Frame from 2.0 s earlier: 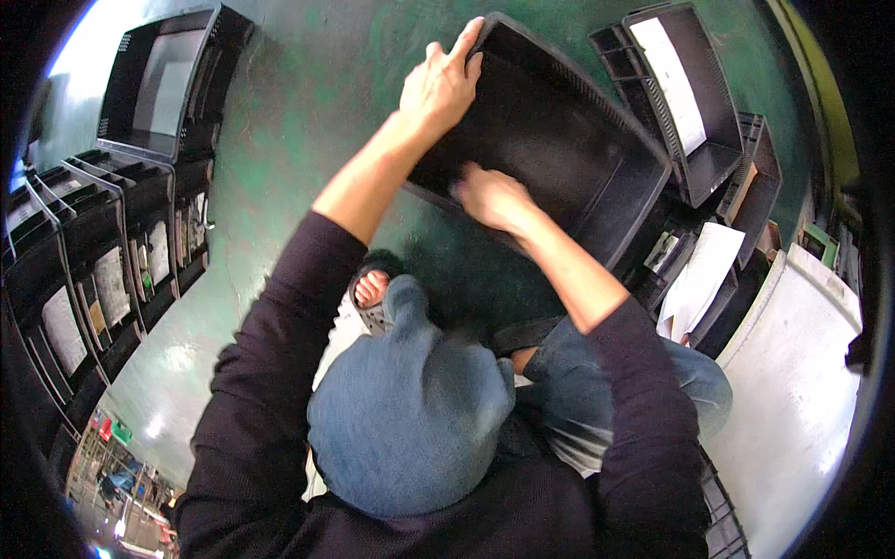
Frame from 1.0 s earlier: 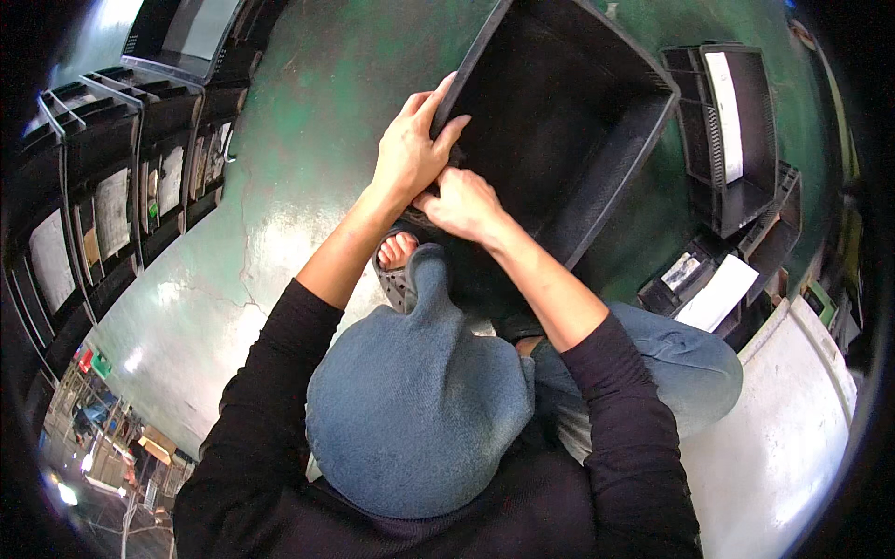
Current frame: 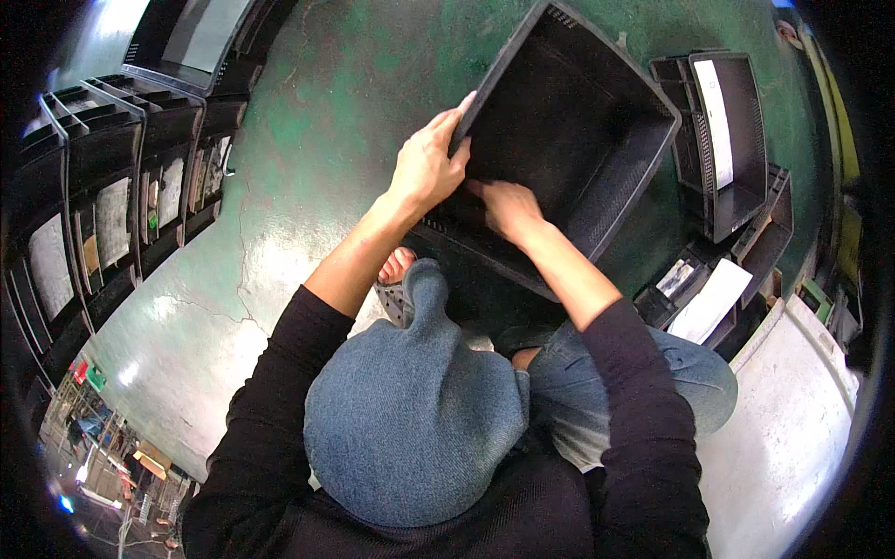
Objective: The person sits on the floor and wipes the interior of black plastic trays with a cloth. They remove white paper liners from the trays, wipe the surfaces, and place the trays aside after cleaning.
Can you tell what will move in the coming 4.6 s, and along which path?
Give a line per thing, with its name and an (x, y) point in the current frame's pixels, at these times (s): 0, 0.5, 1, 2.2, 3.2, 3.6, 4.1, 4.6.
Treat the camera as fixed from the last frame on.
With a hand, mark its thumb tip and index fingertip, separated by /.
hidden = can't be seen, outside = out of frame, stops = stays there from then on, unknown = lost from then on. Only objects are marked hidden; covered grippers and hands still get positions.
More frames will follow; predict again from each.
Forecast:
black plastic tray: (552, 151) (555, 151) (555, 159) (565, 151) (566, 155) (561, 156) (570, 146) (575, 155)
gray cleaning cloth: (475, 200) (608, 109) (624, 135) (597, 76) (642, 165) (475, 270) (483, 221) (504, 102)
left hand: (467, 143)/(471, 97) (467, 138)/(472, 94) (472, 140)/(484, 95) (497, 147)/(457, 86) (492, 116)/(492, 62) (494, 116)/(490, 65) (461, 78)/(486, 78) (455, 87)/(460, 75)
right hand: (484, 206)/(476, 196) (622, 135)/(623, 131) (638, 147)/(641, 136) (615, 85)/(636, 69) (645, 182)/(649, 175) (490, 282)/(493, 281) (499, 201)/(511, 198) (531, 80)/(543, 85)

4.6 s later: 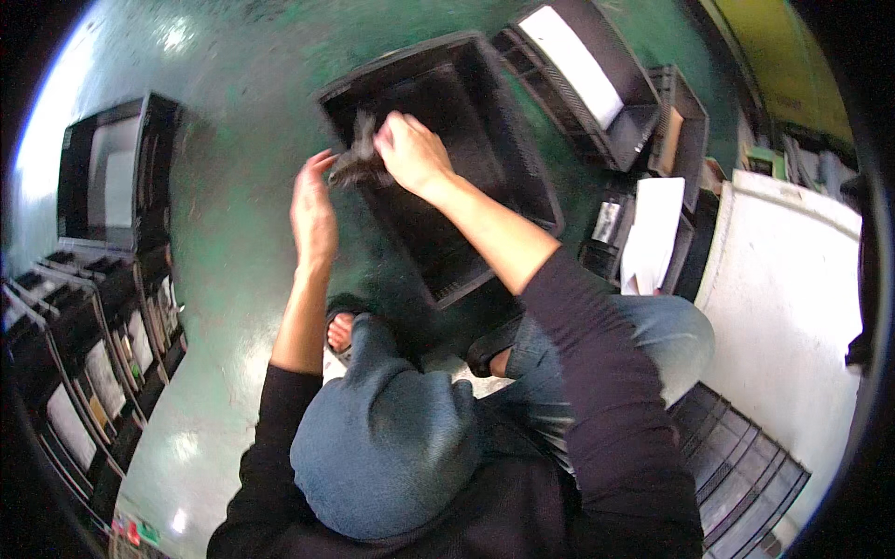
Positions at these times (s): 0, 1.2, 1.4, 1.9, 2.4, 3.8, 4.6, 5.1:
black plastic tray: (445, 168) (429, 166) (419, 162) (417, 157) (412, 156) (423, 151) (232, 89) (89, 200)
gray cleaning cloth: (358, 157) (357, 244) (373, 265) (364, 284) (366, 278) (317, 311) (313, 319) (298, 349)
clean white paper sheet: (653, 233) (735, 229) (722, 215) (666, 237) (708, 275) (424, 156) (72, 187) (72, 187)
left hand: (311, 167)/(318, 149) (383, 254)/(371, 218) (400, 257)/(385, 224) (393, 257)/(383, 225) (391, 258)/(383, 223) (319, 276)/(311, 259) (314, 288)/(308, 276) (287, 314)/(281, 302)
right hand: (371, 127)/(385, 124) (753, 254)/(752, 247) (724, 249)/(724, 240) (628, 282)/(634, 277) (723, 301)/(723, 292) (395, 192)/(390, 140) (349, 85)/(363, 93) (93, 155)/(115, 151)

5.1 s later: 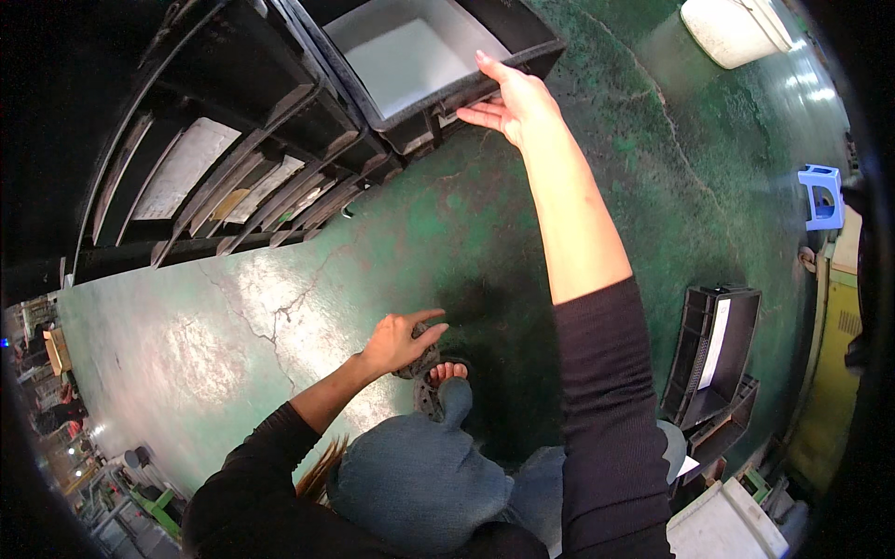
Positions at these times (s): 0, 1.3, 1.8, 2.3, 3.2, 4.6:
black plastic tray: (420, 63) (467, 56) stops
black plastic tray: (713, 352) (713, 352) (713, 352) (713, 352) (626, 360) (653, 364)
gray cleaning cloth: (417, 356) (490, 387) (486, 387) (497, 379) (517, 329) (672, 302)
stained white paper sheet: (715, 342) (616, 350) (678, 369) (642, 501) (656, 498) (656, 498)
left hand: (443, 330)/(437, 313) (514, 369)/(511, 353) (510, 369)/(505, 355) (528, 361)/(522, 345) (545, 288)/(549, 293) (797, 223)/(741, 208)
right hand: (479, 54)/(477, 71) (633, 356)/(650, 324) (693, 397)/(699, 390) (660, 530)/(677, 530) (649, 433)/(639, 425) (639, 463)/(633, 449)

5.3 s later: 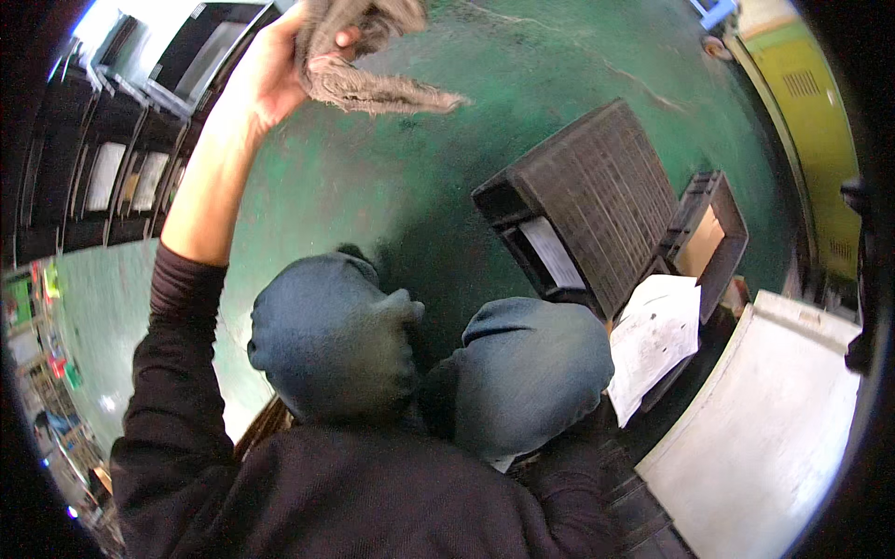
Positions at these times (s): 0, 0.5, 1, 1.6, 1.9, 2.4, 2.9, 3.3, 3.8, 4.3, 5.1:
black plastic tray: (580, 210) (567, 188) (589, 155) (561, 170) (562, 173) (561, 174) (567, 184) (568, 186) (569, 187) (570, 184) (562, 183)
gray cleaning cloth: (364, 56) (404, 207) (523, 130) (503, 130) (511, 130) (512, 128) (514, 131) stops
white paper label: (551, 253) (551, 253) (551, 253) (551, 253) (551, 253) (551, 253) (551, 253) (551, 253) (609, 179) (609, 175) (741, 179)
left hand: (313, 4)/(353, 13) (464, 170)/(458, 165) (637, 96)/(619, 110) (615, 111)/(615, 127) (620, 114)/(617, 128) (612, 115)/(619, 130) (631, 117)/(622, 142) (631, 118)/(625, 140) (632, 116)/(623, 137) (629, 114)/(624, 142) (621, 115)/(611, 131)
right hand: (575, 293)/(560, 281) (572, 283)/(564, 272) (673, 251)/(664, 250) (596, 186)/(595, 168) (587, 195)/(568, 179) (591, 202)/(588, 196) (611, 234)/(613, 223) (611, 247)/(609, 226) (605, 256)/(602, 234) (611, 231)/(621, 211) (768, 207)/(767, 202)

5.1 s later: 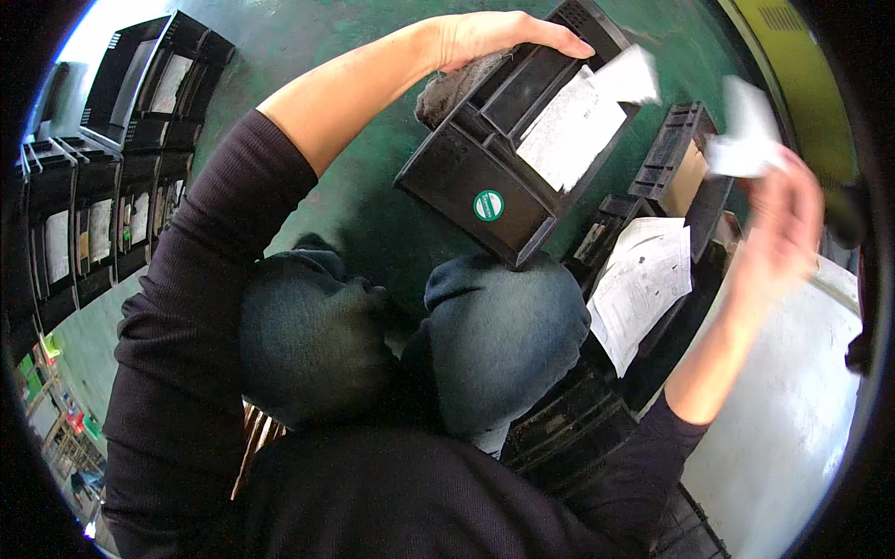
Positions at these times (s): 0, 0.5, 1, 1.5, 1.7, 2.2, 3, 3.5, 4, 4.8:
black plastic tray: (517, 137) (534, 129) (515, 128) (505, 128) (500, 125) (521, 126) (404, 83) (426, 80) stops
gray cleaning cloth: (447, 92) (439, 96) (462, 101) (462, 102) (466, 104) (452, 100) (398, 140) (484, 181) (504, 178) (399, 84)
white paper label: (744, 133) (702, 110) (596, 96) (592, 91) (599, 102) (623, 134) (645, 152) (611, 133) (605, 137) (647, 298)
left hand: (580, 52)/(570, 71) (591, 57)/(576, 77) (587, 56)/(582, 78) (589, 56)/(587, 81) (593, 55)/(589, 79) (580, 57)/(570, 87) (473, 188)/(451, 162) (594, 168)/(601, 139) (592, 135)/(595, 129) outside/(439, 19)
right hand: (772, 162)/(770, 155) (716, 124)/(712, 76) (623, 120)/(593, 76) (613, 93)/(598, 72) (628, 109)/(615, 86) (644, 132)/(642, 115) (646, 160)/(653, 148) (593, 149)/(604, 144) (637, 152)/(617, 140) (664, 300)/(669, 300)

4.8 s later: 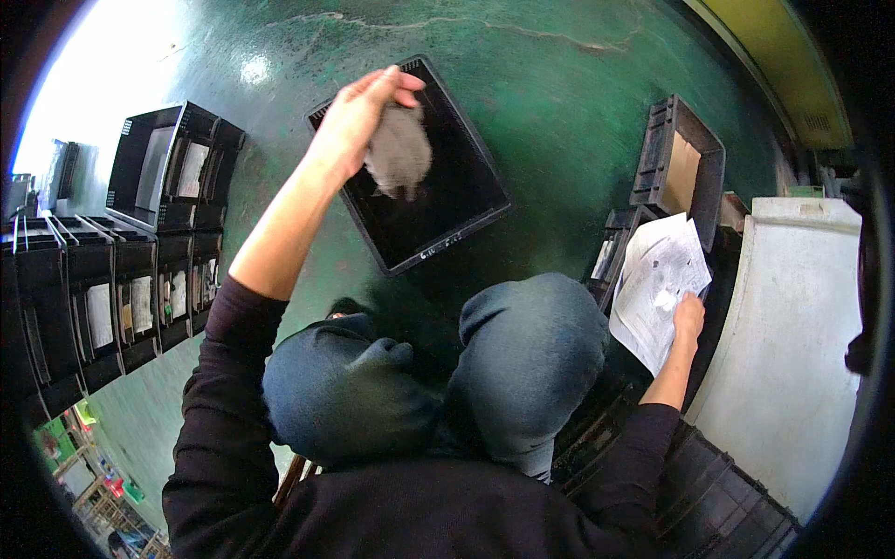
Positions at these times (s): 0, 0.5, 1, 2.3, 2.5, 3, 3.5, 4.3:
black plastic tray: (417, 168) (385, 183) (375, 185) (338, 127) (334, 120) (348, 122) (356, 123) (332, 139)
gray cleaning cloth: (399, 151) (442, 186) (404, 172) (393, 215) (479, 192) (404, 132) (496, 229) (354, 143)
left hand: (397, 76)/(419, 89) (335, 167)/(323, 162) (375, 192)/(364, 162) (377, 151)/(360, 125) (368, 143)/(362, 125) (368, 138)/(366, 128) (374, 137)/(370, 130) (340, 140)/(380, 135)
right hand: (686, 296)/(691, 296) (508, 180)/(508, 175) (398, 193)/(409, 179) (402, 230)/(392, 223) (502, 201)/(498, 185) (410, 145)/(407, 137) (503, 244)/(498, 234) (374, 124)/(377, 118)

